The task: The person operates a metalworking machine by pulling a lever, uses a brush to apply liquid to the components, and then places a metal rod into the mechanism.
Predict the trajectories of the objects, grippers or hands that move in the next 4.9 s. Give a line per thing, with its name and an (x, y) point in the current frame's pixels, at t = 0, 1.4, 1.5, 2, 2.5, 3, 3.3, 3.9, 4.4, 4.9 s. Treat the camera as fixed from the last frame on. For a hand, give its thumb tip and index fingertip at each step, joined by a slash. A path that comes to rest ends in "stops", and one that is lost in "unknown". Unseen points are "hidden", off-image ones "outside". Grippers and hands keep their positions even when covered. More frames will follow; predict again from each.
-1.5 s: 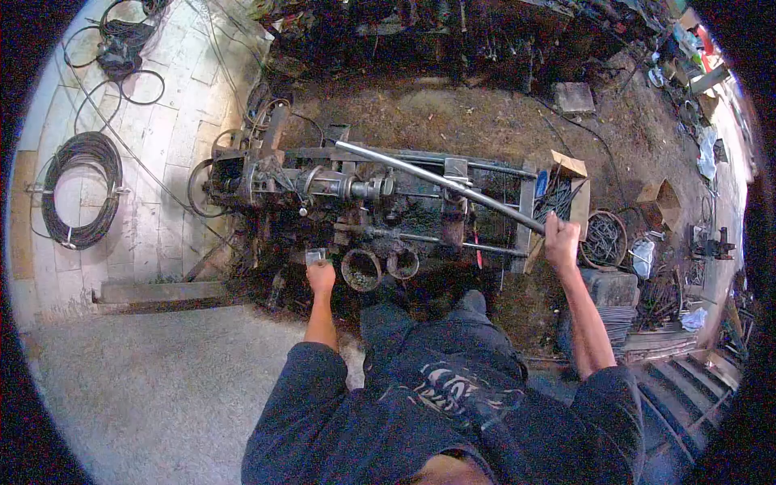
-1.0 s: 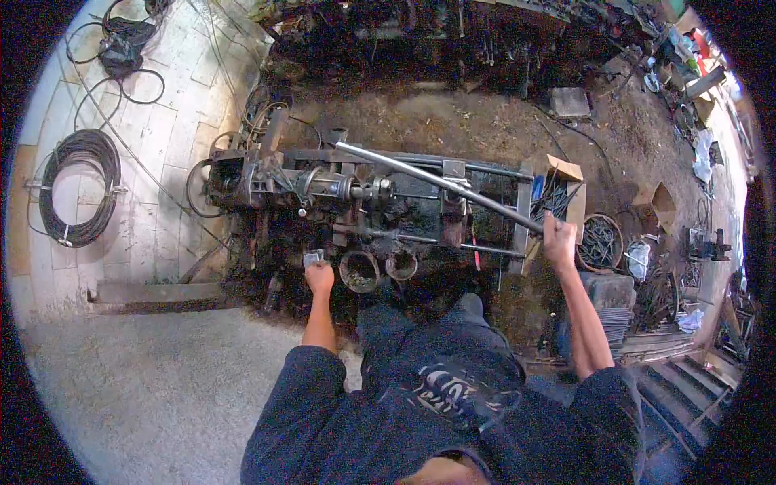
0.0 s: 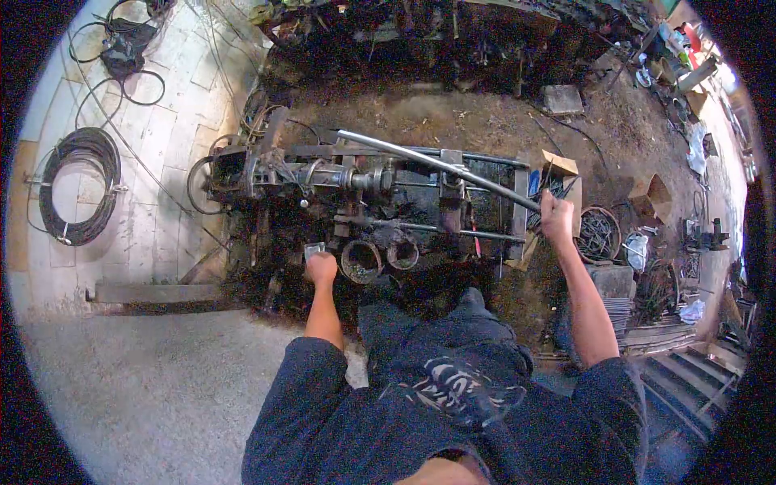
right hand: (545, 190)/(547, 211) (548, 191)/(549, 211) (548, 192)/(548, 212) (541, 192)/(546, 209) (537, 192)/(545, 209) (538, 190)/(545, 209) (538, 191)/(546, 209) (531, 193)/(542, 210) (531, 211)/(541, 209) (533, 206)/(543, 206)

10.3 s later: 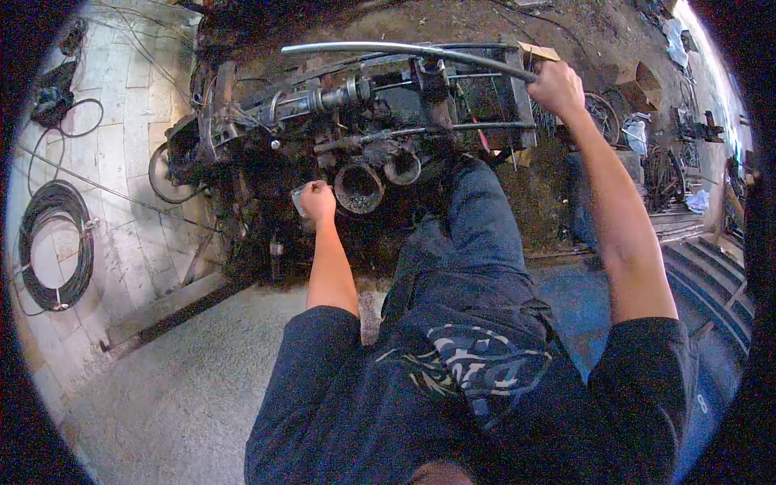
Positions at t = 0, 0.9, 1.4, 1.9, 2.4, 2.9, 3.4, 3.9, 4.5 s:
right hand: (539, 84)/(543, 79) (538, 83)/(544, 81) (537, 84)/(543, 80) (534, 84)/(544, 82) (535, 84)/(541, 81) (530, 85)/(542, 79) (528, 79)/(536, 81) (530, 72)/(538, 77) (523, 86)/(534, 75)

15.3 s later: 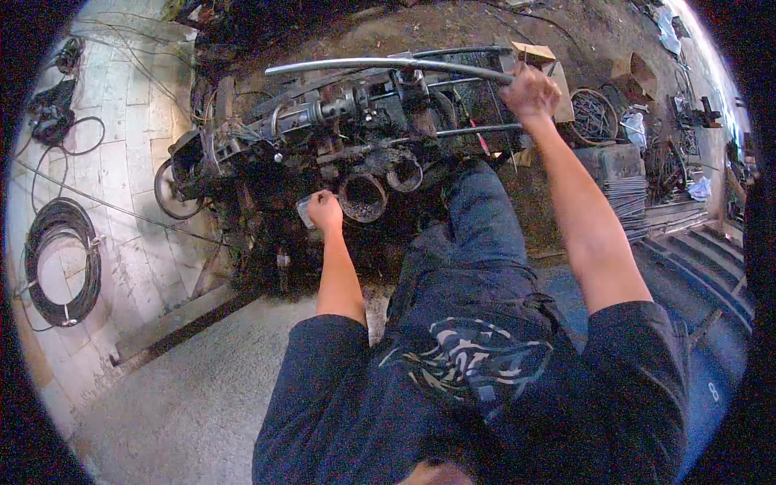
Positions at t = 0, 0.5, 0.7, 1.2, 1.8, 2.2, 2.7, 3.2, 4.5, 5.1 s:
left hand: (326, 190)/(328, 193) (325, 192)/(324, 193) (326, 191)/(327, 192) (327, 191)/(330, 194) (327, 191)/(328, 192) (328, 190)/(328, 194) (327, 191)/(328, 193) (329, 190)/(328, 193) (325, 207)/(332, 212) (326, 203)/(326, 214)

